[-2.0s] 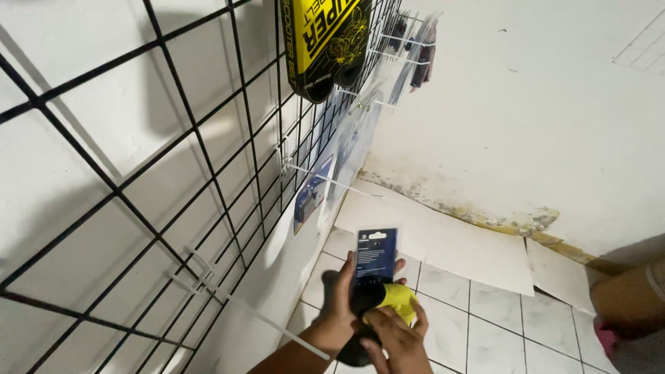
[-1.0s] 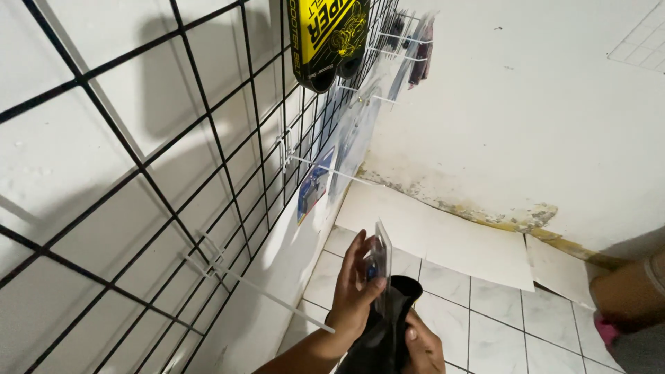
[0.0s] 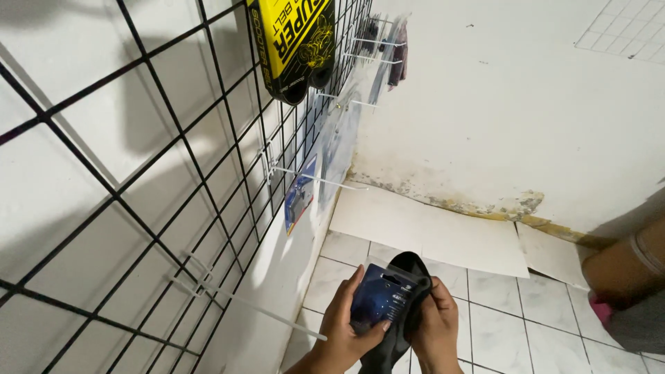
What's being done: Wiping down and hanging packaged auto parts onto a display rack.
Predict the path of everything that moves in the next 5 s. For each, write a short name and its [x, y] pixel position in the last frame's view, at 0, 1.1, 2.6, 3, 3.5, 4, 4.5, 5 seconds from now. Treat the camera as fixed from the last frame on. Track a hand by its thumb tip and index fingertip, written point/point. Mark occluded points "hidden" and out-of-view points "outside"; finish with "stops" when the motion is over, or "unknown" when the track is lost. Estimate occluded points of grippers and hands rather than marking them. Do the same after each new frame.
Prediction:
dark blue bulb blister pack: [382, 301] [374, 292] [379, 303] [369, 284] [372, 274] [382, 292] [371, 275] [383, 293]
yellow and dark gray cloth: [399, 322] [391, 325] [402, 325] [384, 334] [377, 334] [400, 322] [374, 335] [398, 324]
left hand: [383, 324]/[362, 267] [379, 314]/[356, 259] [383, 326]/[360, 270] [376, 305]/[343, 253] [379, 298]/[346, 246] [385, 315]/[360, 261] [375, 297]/[346, 245] [384, 318]/[364, 261]
right hand: [419, 293]/[412, 286] [405, 300]/[398, 291] [419, 296]/[410, 288] [399, 303]/[392, 294] [392, 318]/[388, 304] [414, 290]/[407, 277] [390, 320]/[385, 307] [414, 295]/[407, 285]

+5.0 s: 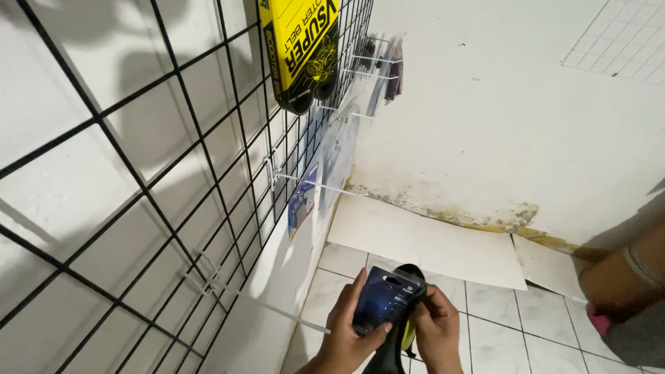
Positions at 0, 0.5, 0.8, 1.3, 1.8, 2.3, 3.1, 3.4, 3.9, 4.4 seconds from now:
dark blue bulb blister pack: [384, 302] [377, 285] [370, 281] [369, 291] [371, 296] [365, 286] [360, 280] [366, 283] [367, 285] [368, 298]
yellow and dark gray cloth: [399, 335] [383, 334] [375, 327] [390, 346] [391, 336] [377, 340] [374, 332] [365, 328] [378, 329] [385, 337]
left hand: [385, 327]/[365, 271] [371, 305]/[360, 254] [369, 301]/[332, 251] [360, 314]/[351, 256] [363, 318]/[353, 255] [359, 308]/[346, 250] [358, 301]/[336, 247] [364, 303]/[342, 249] [365, 305]/[341, 253] [370, 321]/[356, 260]
right hand: [415, 306]/[408, 296] [415, 300]/[410, 294] [412, 303]/[402, 295] [411, 317]/[399, 314] [419, 301]/[405, 301] [406, 320]/[396, 316] [404, 305]/[394, 293] [401, 311]/[396, 298] [409, 304]/[403, 294] [406, 302]/[407, 283]

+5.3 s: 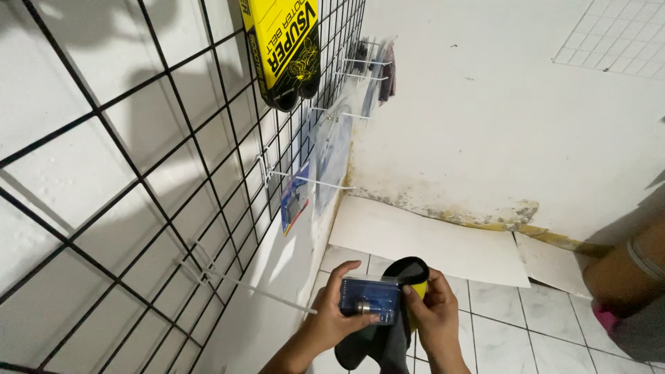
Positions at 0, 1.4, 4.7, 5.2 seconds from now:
dark blue bulb blister pack: [371, 300] [372, 280] [388, 294] [373, 294]
yellow and dark gray cloth: [389, 335] [374, 322] hidden hidden
left hand: [375, 320]/[358, 261] [369, 301]/[346, 247] [348, 266]/[370, 278] [347, 268]/[367, 287]
right hand: [407, 291]/[412, 273] [396, 301]/[406, 273] unknown

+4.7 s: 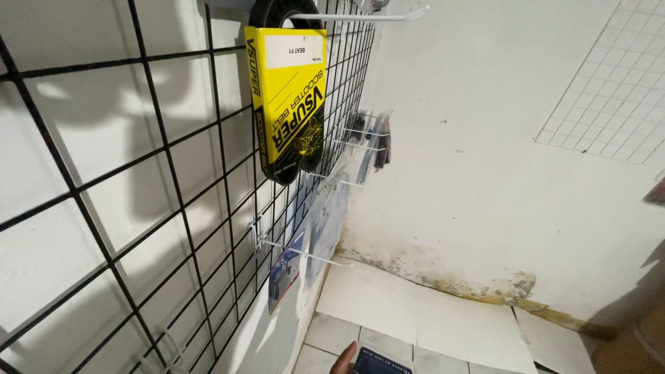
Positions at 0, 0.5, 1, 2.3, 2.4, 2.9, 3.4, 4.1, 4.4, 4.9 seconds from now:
dark blue bulb blister pack: [380, 366] [364, 364] [365, 370] [365, 363] [370, 367] outside [364, 361] [357, 361] [361, 361] outside
left hand: [339, 330]/[361, 345] [338, 333]/[358, 356] outside/[343, 327] outside/[343, 321] outside/[349, 324] outside/[352, 333] outside/[340, 322] outside/[333, 321] outside/[338, 320] outside/[365, 343]

